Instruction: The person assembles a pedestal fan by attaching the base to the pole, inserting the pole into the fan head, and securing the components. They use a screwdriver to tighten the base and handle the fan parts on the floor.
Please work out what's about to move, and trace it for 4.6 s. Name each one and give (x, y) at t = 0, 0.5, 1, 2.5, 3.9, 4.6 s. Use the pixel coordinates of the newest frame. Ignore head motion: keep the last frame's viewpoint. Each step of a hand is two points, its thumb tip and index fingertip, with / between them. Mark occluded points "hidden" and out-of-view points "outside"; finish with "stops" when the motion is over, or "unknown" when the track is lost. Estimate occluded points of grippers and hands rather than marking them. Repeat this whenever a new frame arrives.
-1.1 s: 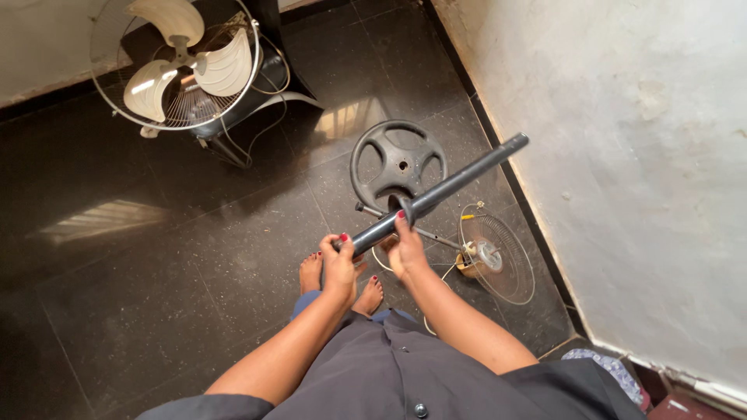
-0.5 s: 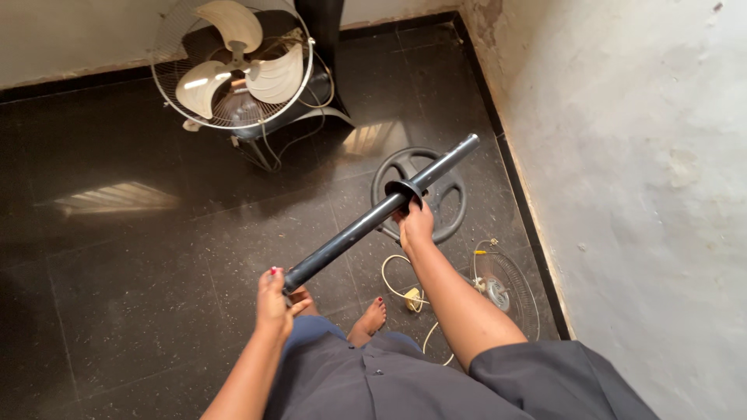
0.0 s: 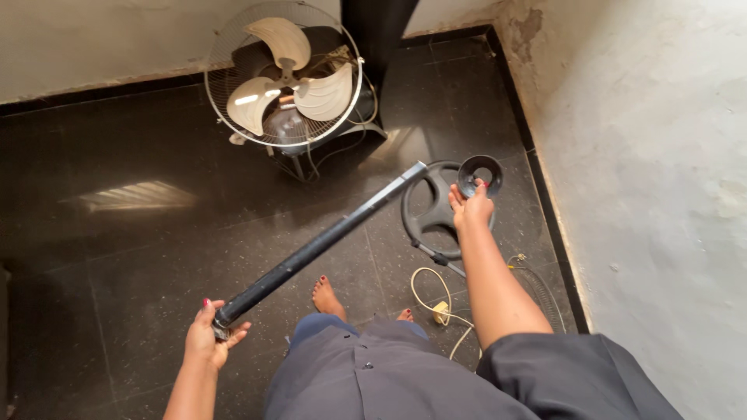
black fan pole tube: (322, 243) (268, 159) (265, 129) (267, 87) (294, 96) (294, 96)
black plastic collar ring: (480, 176) (377, 164) (351, 117) (294, 90) (344, 121) (344, 121)
left hand: (208, 302)/(223, 303) (249, 268)/(263, 267) (270, 213)/(281, 215) (279, 159)/(292, 166) (351, 181)/(345, 185) (432, 265)/(429, 270)
right hand: (479, 184)/(474, 181) (390, 184)/(381, 175) (370, 148)/(365, 146) (312, 125)/(318, 127) (436, 262)/(434, 258) (495, 332)/(491, 328)

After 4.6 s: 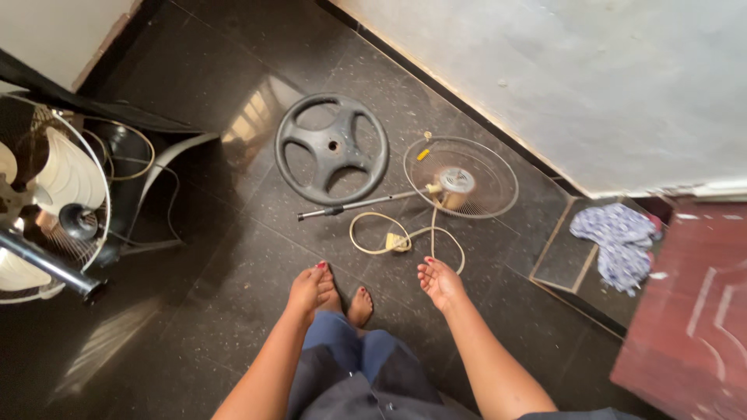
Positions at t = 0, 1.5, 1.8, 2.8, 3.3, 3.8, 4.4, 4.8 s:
fan motor head with rear grille and chrome rod: (449, 187) (449, 187) (426, 169) (417, 145) (417, 124) (403, 113) (420, 164) (423, 170)
left hand: (321, 267)/(326, 271) (364, 204)/(357, 199) (360, 201)/(352, 202) (339, 171)/(335, 170) (337, 158)/(327, 158) (319, 152)/(308, 153) (343, 183)/(336, 180) (347, 184)/(341, 180)
right hand: (429, 260)/(425, 257) (465, 199)/(469, 199) (461, 195)/(469, 186) (441, 196)/(450, 180) (445, 180)/(456, 162) (432, 172)/(443, 154) (439, 219)/(448, 203) (437, 225)/(447, 210)

